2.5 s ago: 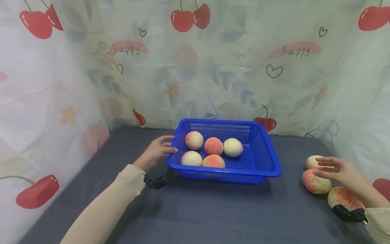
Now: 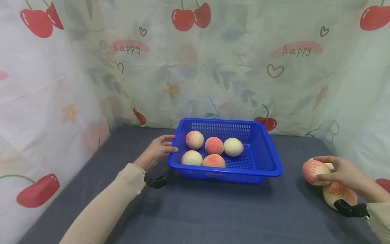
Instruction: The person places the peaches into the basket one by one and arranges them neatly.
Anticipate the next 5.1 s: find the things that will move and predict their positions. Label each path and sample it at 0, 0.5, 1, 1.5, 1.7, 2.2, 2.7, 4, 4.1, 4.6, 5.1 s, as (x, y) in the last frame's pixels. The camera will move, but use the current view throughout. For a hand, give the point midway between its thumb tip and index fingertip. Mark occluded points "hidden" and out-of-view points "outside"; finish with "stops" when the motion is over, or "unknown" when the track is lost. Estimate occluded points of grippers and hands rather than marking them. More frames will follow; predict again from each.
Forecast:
pink and cream peach: (317, 172) (315, 164) (305, 149) (292, 138) (285, 133) (266, 131) (255, 133) (251, 138) (250, 138) (250, 141) (250, 143)
right hand: (310, 167) (307, 157) (301, 145) (288, 133) (281, 129) (263, 126) (251, 129) (246, 134) (246, 135) (246, 138) (246, 141)

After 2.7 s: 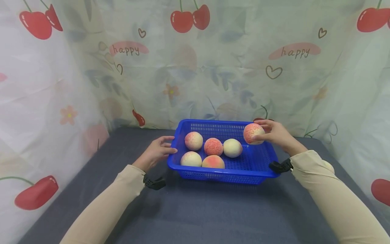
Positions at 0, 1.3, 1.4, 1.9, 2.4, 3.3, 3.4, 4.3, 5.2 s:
pink and cream peach: (254, 134) (250, 139) (249, 139) (249, 142) (249, 144) (247, 146) stops
right hand: (250, 130) (246, 135) (246, 136) (245, 139) (245, 141) stops

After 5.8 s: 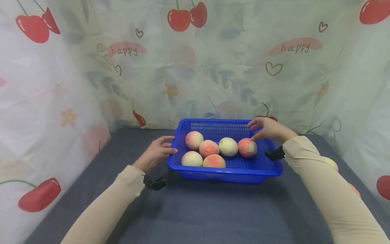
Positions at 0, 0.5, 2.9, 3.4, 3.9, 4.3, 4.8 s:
pale yellow peach: (329, 164) (329, 164) (323, 168) (322, 166) (322, 163) (316, 152) (305, 138)
right hand: (247, 132) (270, 120) (311, 158) unknown

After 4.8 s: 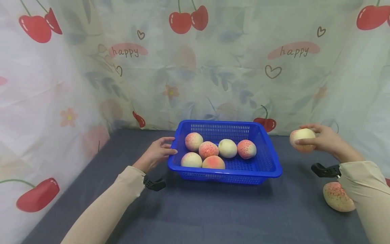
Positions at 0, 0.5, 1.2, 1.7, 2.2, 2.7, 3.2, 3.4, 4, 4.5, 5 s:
pale yellow peach: (303, 140) (292, 132) (267, 133) (253, 139) (241, 147) (237, 150) (235, 154) (236, 157) (236, 161) stops
right hand: (293, 134) (282, 125) (260, 129) (246, 136) (234, 145) (230, 149) (229, 153) (229, 155) (228, 161) (229, 166) (229, 166)

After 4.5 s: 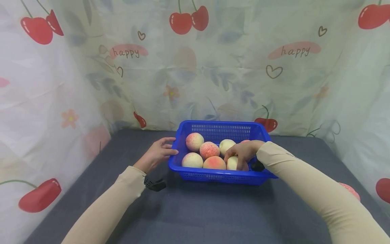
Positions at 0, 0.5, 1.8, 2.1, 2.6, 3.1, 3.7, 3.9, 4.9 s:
right hand: (230, 167) (230, 166) (232, 153) (235, 142) (254, 123) (289, 119) (322, 136) (328, 146) (329, 177)

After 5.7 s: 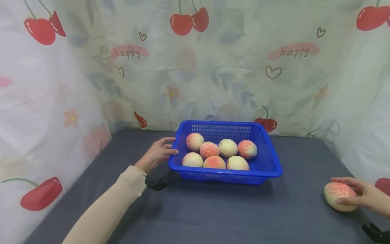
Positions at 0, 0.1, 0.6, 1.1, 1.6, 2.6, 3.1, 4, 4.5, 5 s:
red-speckled peach: (341, 197) (341, 196) (340, 196) (332, 184) (323, 163) (291, 139) (273, 140) (255, 150) (255, 156) (256, 158)
right hand: (327, 185) (324, 185) (324, 186) (315, 176) (310, 155) (285, 134) (268, 135) (248, 147) (248, 156) (249, 158)

